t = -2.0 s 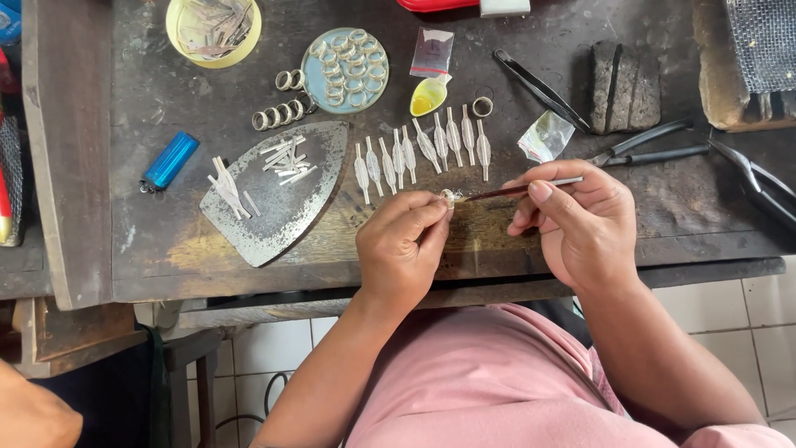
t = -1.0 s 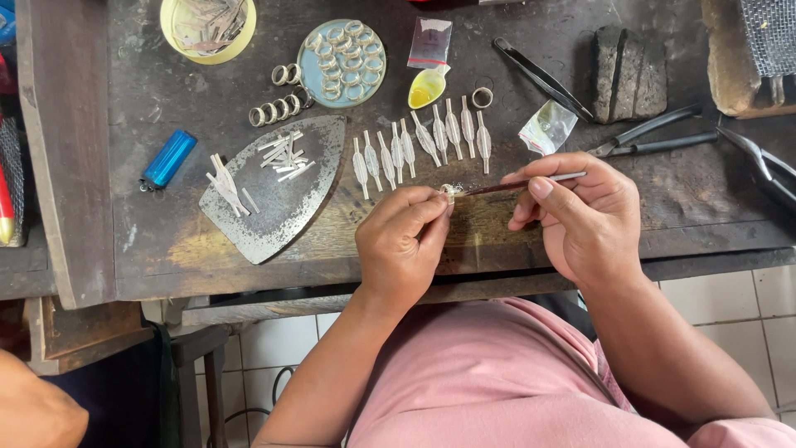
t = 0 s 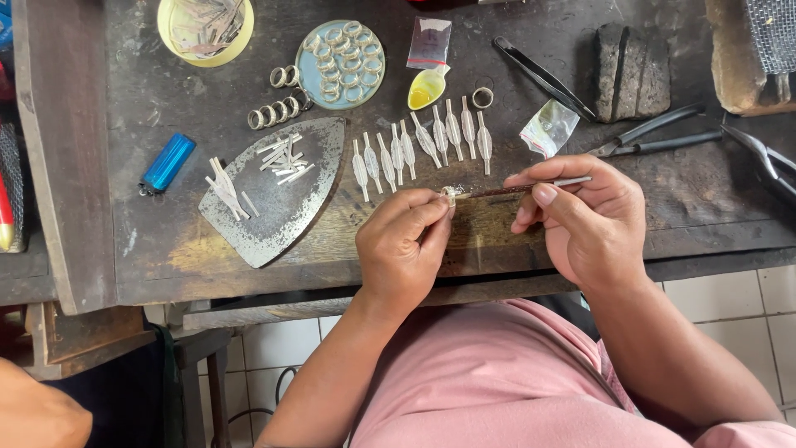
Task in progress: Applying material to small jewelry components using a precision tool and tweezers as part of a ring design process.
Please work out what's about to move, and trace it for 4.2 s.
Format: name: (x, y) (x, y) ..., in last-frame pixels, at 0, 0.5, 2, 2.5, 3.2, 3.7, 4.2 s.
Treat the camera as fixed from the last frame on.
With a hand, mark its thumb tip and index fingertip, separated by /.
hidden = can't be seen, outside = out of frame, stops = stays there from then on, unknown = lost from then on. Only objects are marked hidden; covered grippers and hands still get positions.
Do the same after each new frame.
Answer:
left hand: (450, 204)/(451, 205) (447, 203)/(447, 206) (448, 206)/(444, 207) (443, 200)/(439, 198) (443, 198)/(439, 199) (442, 204)/(435, 207) (444, 203)/(440, 207)
right hand: (541, 192)/(539, 175) (538, 190)/(534, 177) (544, 187)/(534, 178) (547, 183)/(537, 176) (549, 181)/(539, 177) (551, 179)/(543, 179) (535, 183)/(531, 184)

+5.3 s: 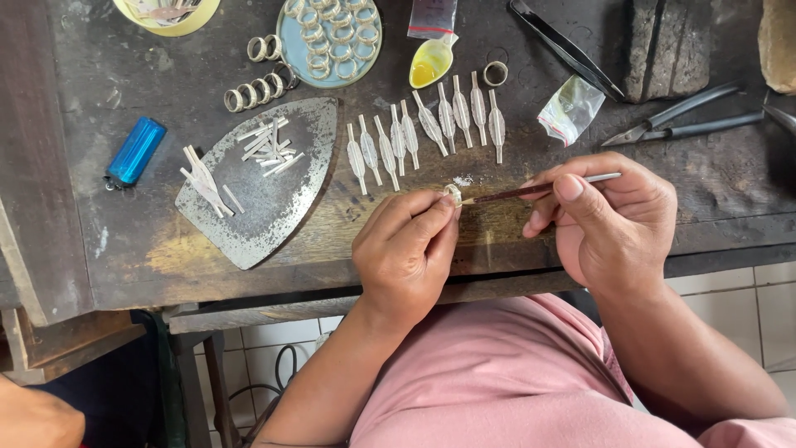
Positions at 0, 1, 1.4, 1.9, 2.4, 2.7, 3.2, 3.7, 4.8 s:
thin dark red paintbrush: (541, 188) (543, 187) (541, 190) (542, 186) (544, 187) (545, 186) (545, 189) (569, 184) (551, 169)
right hand: (560, 181)/(552, 180) (563, 180)/(552, 179) (560, 183)/(551, 182) (563, 180)/(553, 178) (564, 179)/(555, 179) (565, 179)/(555, 180) (565, 181)/(555, 182) (591, 176)/(584, 176) (560, 160)/(560, 163)

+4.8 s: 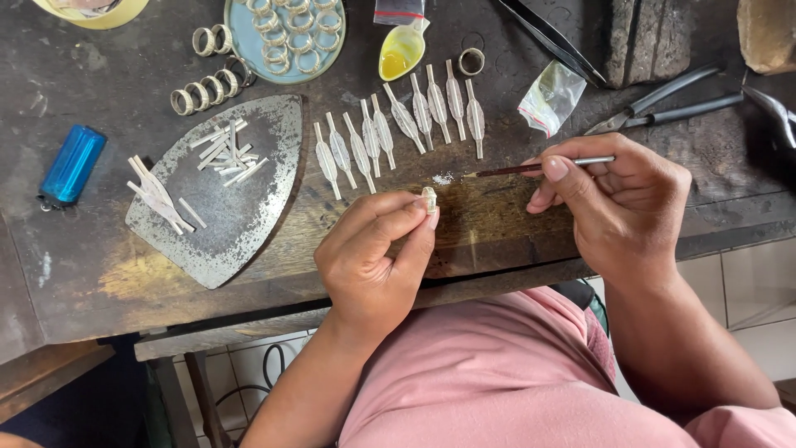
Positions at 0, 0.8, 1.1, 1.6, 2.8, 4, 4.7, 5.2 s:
thin dark red paintbrush: (537, 167) (557, 178) (532, 191) (530, 188) (530, 189) (530, 193) stops
right hand: (547, 157)/(546, 160) (576, 169)/(569, 170) (560, 181)/(548, 182) (554, 184)/(542, 181) (555, 185)/(541, 181) (554, 190)/(539, 185) (544, 197)/(534, 186) (547, 195)/(536, 185)

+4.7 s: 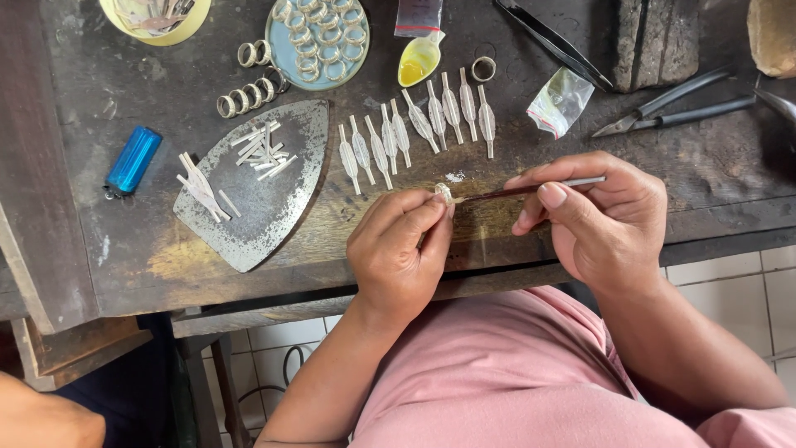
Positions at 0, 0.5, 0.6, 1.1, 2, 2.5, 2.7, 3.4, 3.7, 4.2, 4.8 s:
thin dark red paintbrush: (530, 189) (531, 188) (532, 189) (532, 189) (537, 187) (591, 115) (554, 56) (474, 1) (470, 3) (472, 3) (482, 4)
silver filigree ring: (443, 193) (443, 193) (443, 192) (445, 193) (448, 196) (426, 190) (419, 182) (430, 155) (431, 152) (430, 146) (424, 164)
left hand: (446, 198)/(442, 210) (446, 200)/(442, 210) (447, 200)/(443, 209) (448, 200)/(444, 207) (451, 198)/(451, 206) (434, 203)/(431, 200) (428, 196)/(423, 187) (436, 156)/(424, 160) (439, 151)/(428, 150) (434, 146)/(425, 145) (423, 177)/(422, 164)
right hand: (543, 187)/(536, 179) (546, 185)/(537, 178) (546, 186)/(538, 179) (549, 185)/(539, 176) (566, 186)/(555, 176) (597, 111)/(582, 107) (568, 36)/(559, 40) outside outside outside outside

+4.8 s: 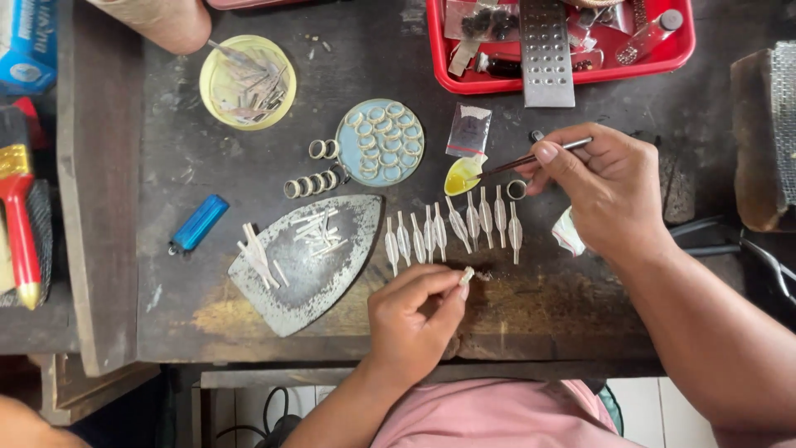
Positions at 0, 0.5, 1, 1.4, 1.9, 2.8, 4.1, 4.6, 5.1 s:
thin dark red paintbrush: (529, 159) (575, 311) (551, 314) (544, 312) (549, 318) (532, 175) (534, 165) (559, 307) (544, 306)
silver filigree ring: (466, 276) (471, 314) (475, 320) (476, 322) (476, 321) (479, 318) (469, 296) (471, 302) (473, 303)
left hand: (464, 286)/(465, 277) (465, 312)/(468, 310) (466, 318)/(469, 324) (465, 317)/(468, 325) (465, 315)/(468, 324) (475, 316)/(474, 313) (464, 297)/(464, 296) (463, 300)/(462, 308) (465, 301)/(464, 308)
right hand: (540, 148)/(536, 152) (597, 309)/(587, 297) (573, 318)/(565, 307) (565, 315)/(557, 302) (564, 320)/(559, 308) (540, 163)/(538, 175) (541, 151)/(539, 160) (585, 309)/(572, 303) (563, 309)/(554, 300)

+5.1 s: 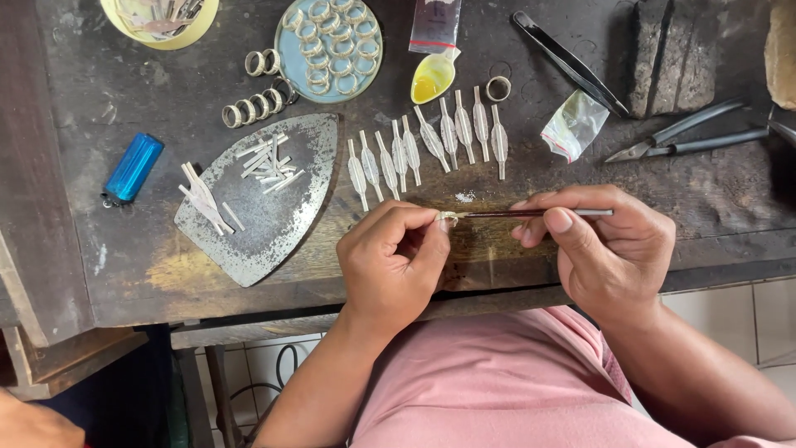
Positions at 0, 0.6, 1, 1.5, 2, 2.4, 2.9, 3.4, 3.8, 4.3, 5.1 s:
thin dark red paintbrush: (532, 214) (531, 215) (543, 213) (499, 33) (492, 38) (503, 37) (547, 203) (534, 212) (533, 213) (547, 213) (551, 191)
left hand: (438, 217)/(439, 226) (440, 217)/(438, 223) (441, 216)/(438, 219) (443, 218)/(437, 217) (442, 213)/(436, 210) (438, 212)/(437, 211) (441, 217)/(441, 217) (446, 221)/(444, 224) (445, 221)/(445, 226) (443, 220)/(445, 224) (438, 225)/(447, 211)
right hand: (554, 213)/(544, 206) (554, 217)/(541, 208) (565, 210)/(554, 201) (506, 17)/(503, 26) (497, 24)/(494, 31) (509, 20)/(510, 26) (571, 194)/(563, 188) (557, 212)/(545, 204) (555, 214)/(544, 205) (570, 211)/(559, 202) (564, 184)/(555, 186)

